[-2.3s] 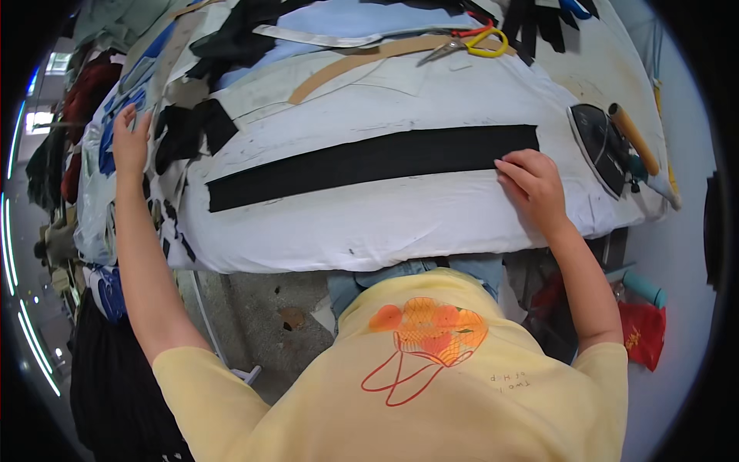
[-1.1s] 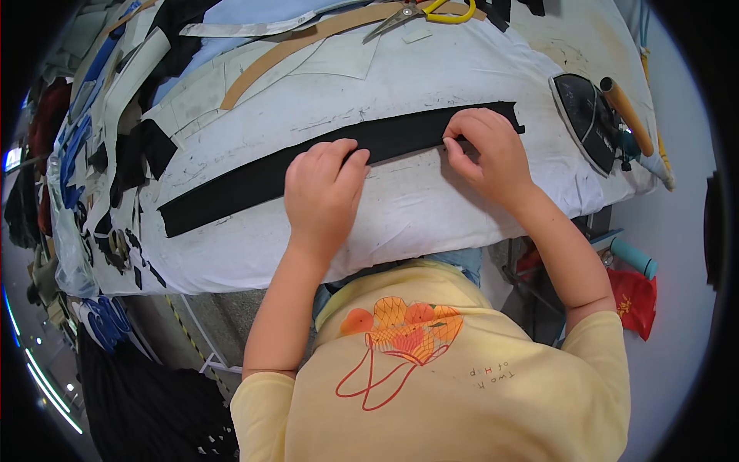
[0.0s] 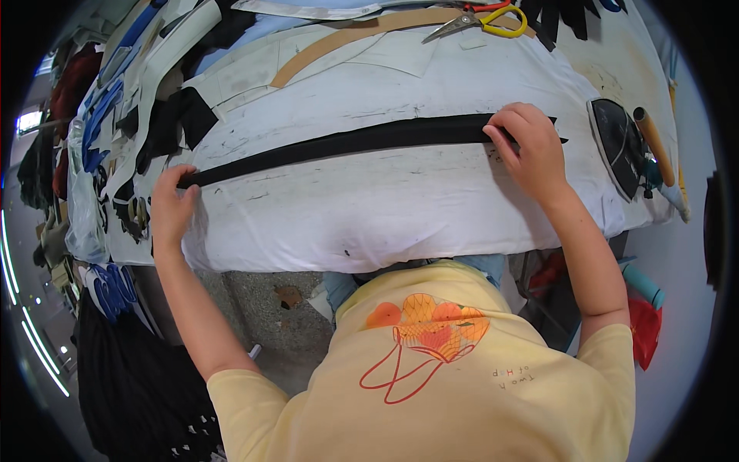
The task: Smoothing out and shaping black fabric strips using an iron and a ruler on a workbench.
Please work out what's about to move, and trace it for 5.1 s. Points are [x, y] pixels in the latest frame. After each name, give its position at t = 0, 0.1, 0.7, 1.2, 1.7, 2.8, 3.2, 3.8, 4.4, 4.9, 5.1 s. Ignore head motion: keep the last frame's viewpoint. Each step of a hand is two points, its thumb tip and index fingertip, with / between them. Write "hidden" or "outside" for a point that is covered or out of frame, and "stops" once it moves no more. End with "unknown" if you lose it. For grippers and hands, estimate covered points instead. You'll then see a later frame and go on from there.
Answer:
narrow folded black fabric strip: [367, 139] [369, 138] [400, 142] [401, 146] [415, 146] [453, 141] [451, 138] [450, 133] [452, 126] stops
steam iron with wooden handle: [625, 148] [625, 148] [625, 148] [625, 148] [625, 148] [625, 148] [625, 148] [625, 148] [625, 148] [620, 146] [601, 142]
left hand: [190, 191]/[189, 170] [207, 184]/[207, 159] [393, 143]/[392, 132] [383, 133]/[377, 130] [396, 136]/[401, 127] [430, 149]/[467, 127] [430, 147]/[478, 126] [434, 146]/[478, 128] [438, 132]/[497, 122] [438, 133]/[496, 121] [448, 136]/[501, 123]
right hand: [493, 129]/[500, 126] [492, 127]/[499, 124] [485, 132]/[494, 131] [481, 127]/[496, 131] [482, 130]/[498, 132] [532, 133]/[545, 131] [535, 131]/[546, 131] [547, 159]/[542, 142] [553, 168]/[545, 136] [626, 131]/[637, 125] [614, 139]/[624, 123]

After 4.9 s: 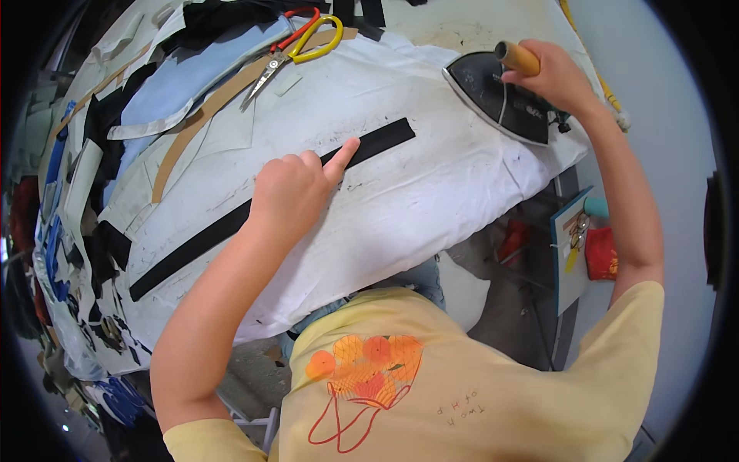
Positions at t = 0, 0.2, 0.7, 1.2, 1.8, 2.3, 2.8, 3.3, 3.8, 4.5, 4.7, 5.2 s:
narrow folded black fabric strip: [321, 162] [322, 162] [288, 190] [255, 214] [236, 226] [214, 241] [210, 244] [190, 259] [180, 269] [170, 276] [160, 279] [156, 286]
steam iron with wooden handle: [508, 95] [473, 106] [417, 130] [315, 175] [274, 201] [221, 231] [217, 236] [173, 263] [163, 271] [148, 282] [136, 292] [133, 301]
left hand: [302, 181]/[352, 143] [312, 179]/[358, 142] [269, 211]/[277, 187] [228, 230]/[215, 218] [208, 235]/[196, 243] [197, 241]/[190, 248] [174, 258]/[169, 266] [179, 257]/[172, 262] [155, 277]/[150, 283] [156, 278]/[151, 285] [157, 277]/[150, 285] [146, 287]/[141, 291]
right hand: [508, 76]/[520, 61] [488, 94]/[493, 71] [457, 119]/[439, 101] [365, 173]/[347, 147] [336, 192]/[309, 174] [278, 224]/[251, 204] [279, 223]/[251, 208] [231, 250]/[204, 234] [218, 260]/[193, 246] [200, 272]/[175, 260] [192, 285]/[164, 267] [182, 280]/[158, 273]

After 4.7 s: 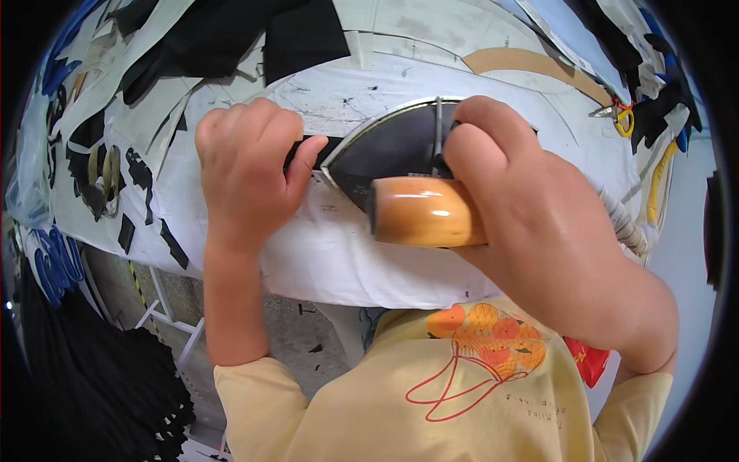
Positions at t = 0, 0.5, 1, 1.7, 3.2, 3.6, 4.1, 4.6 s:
narrow folded black fabric strip: [329, 148] [300, 150] [271, 142] hidden [580, 256] [614, 163] hidden hidden
steam iron with wooden handle: [416, 173] [404, 177] [338, 174] [241, 202] [641, 252] stops
left hand: [318, 138]/[293, 141] [264, 139]/[248, 138] [256, 139]/[242, 128] [189, 132]/[198, 113] [394, 454]/outside unknown
right hand: [468, 219]/[470, 170] [466, 204]/[473, 174] [405, 204]/[403, 153] [288, 191]/[296, 132] [569, 226]/[592, 164] [649, 197]/[642, 205] unknown

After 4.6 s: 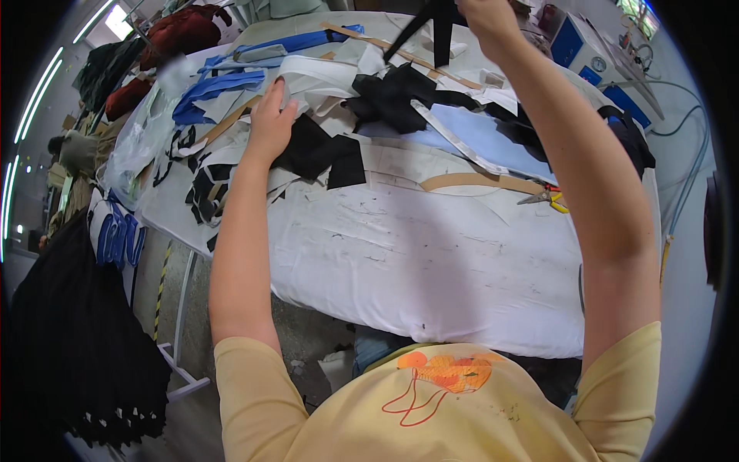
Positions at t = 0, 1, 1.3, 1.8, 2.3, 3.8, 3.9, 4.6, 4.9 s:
wide black fabric strip: [318, 154] [351, 186] [425, 211] [459, 258] [462, 266] [477, 169] [464, 172] [454, 262] [442, 259]
left hand: [294, 100]/[280, 78] [403, 213]/[412, 185] [333, 196]/[342, 175] [311, 219]/[323, 211] [280, 217]/[292, 203] outside [379, 8]/[379, 3] [297, 214]/[308, 204] [365, 221]/[328, 183]
right hand: outside [469, 211]/[463, 194] [542, 228]/[540, 213] [571, 283]/[571, 278] [570, 293]/[569, 285] [521, 304]/[516, 287] [526, 304]/[522, 288] [542, 294]/[546, 290] [539, 289]/[544, 288]

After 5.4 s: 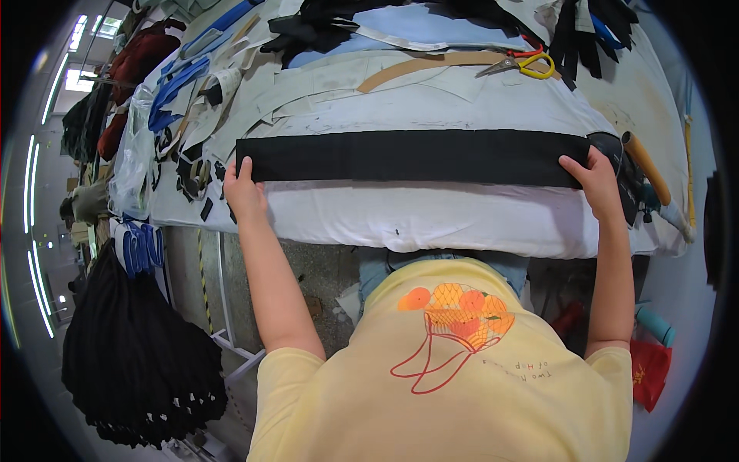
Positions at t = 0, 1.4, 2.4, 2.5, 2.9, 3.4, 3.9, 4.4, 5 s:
sheer black interfacing strip: hidden hidden [494, 227] [505, 226] [481, 161] [472, 162] [472, 160] [471, 160] [463, 161]
left hand: [245, 157]/[240, 152] [309, 165]/[302, 152] [443, 298]/[476, 288] [410, 280]/[450, 272] [359, 169]/[381, 156] [370, 176]/[382, 165] [369, 175]/[379, 164] [369, 176]/[378, 165] [368, 181]/[378, 170]
right hand: [562, 157]/[563, 152] [572, 181]/[583, 164] [570, 177]/[513, 166] [586, 173]/[554, 158] [565, 163]/[567, 157] [556, 169]/[572, 156] [559, 170]/[574, 156] [556, 182]/[566, 157] [523, 197]/[537, 155]

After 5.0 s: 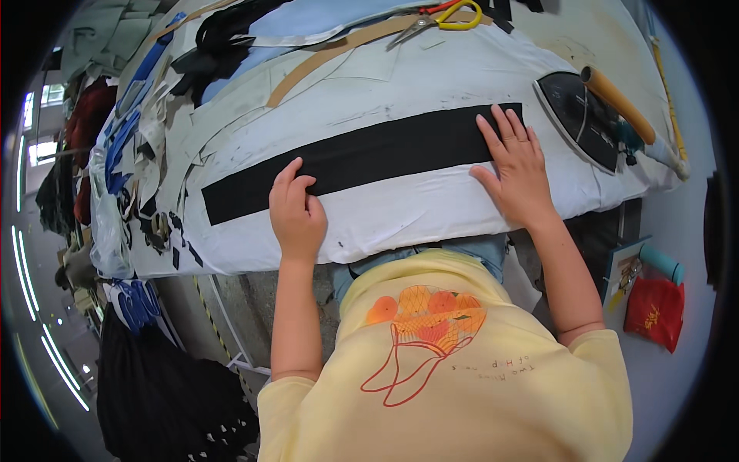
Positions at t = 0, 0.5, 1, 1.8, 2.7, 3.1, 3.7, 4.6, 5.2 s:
sheer black interfacing strip: hidden hidden hidden [147, 151] [147, 151] [160, 137] [39, 209] [81, 288] [194, 218]
left hand: [304, 196]/[309, 183] [348, 205]/[350, 185] [321, 203]/[284, 177] [379, 188]/[337, 157] [194, 223]/[183, 221] [166, 143]/[168, 142] [17, 230]/[17, 224] [105, 331]/[66, 263] [156, 255]/[153, 243]
right hand: [476, 168]/[481, 118] [463, 185]/[454, 134] [468, 184]/[458, 136] [477, 177]/[465, 131] [469, 177]/[462, 141] [449, 201]/[442, 172] [439, 192]/[427, 169] [30, 304]/[25, 256] [239, 162]/[248, 152]

